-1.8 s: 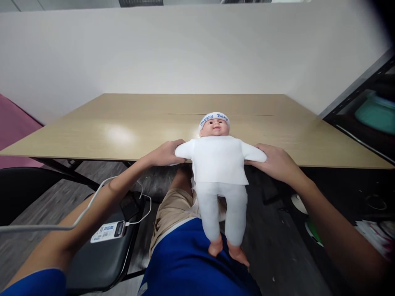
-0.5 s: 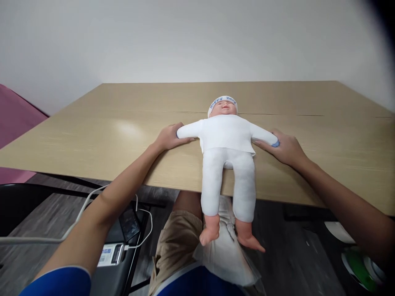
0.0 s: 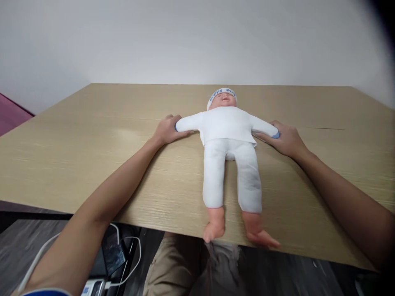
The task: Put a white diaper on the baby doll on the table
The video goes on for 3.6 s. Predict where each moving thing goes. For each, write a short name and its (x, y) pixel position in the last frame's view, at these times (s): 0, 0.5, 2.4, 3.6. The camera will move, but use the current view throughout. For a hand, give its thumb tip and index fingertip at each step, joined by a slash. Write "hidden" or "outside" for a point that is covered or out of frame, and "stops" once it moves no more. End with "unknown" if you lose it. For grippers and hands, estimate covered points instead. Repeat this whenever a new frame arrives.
baby doll in white clothes: (228, 136) (226, 115) (227, 113) (226, 112)
left hand: (193, 133)/(182, 125) (189, 119)/(180, 112) (173, 117)/(173, 116) (173, 113)/(171, 117)
right hand: (257, 133)/(260, 129) (254, 117)/(258, 116) (273, 121)/(274, 115) (278, 119)/(274, 117)

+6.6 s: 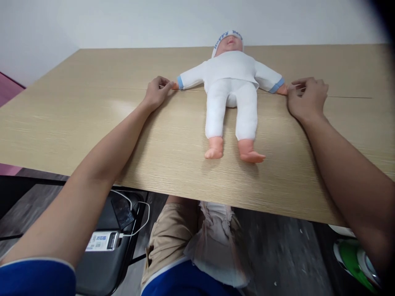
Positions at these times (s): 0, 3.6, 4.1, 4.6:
baby doll in white clothes: (231, 78) (237, 83) stops

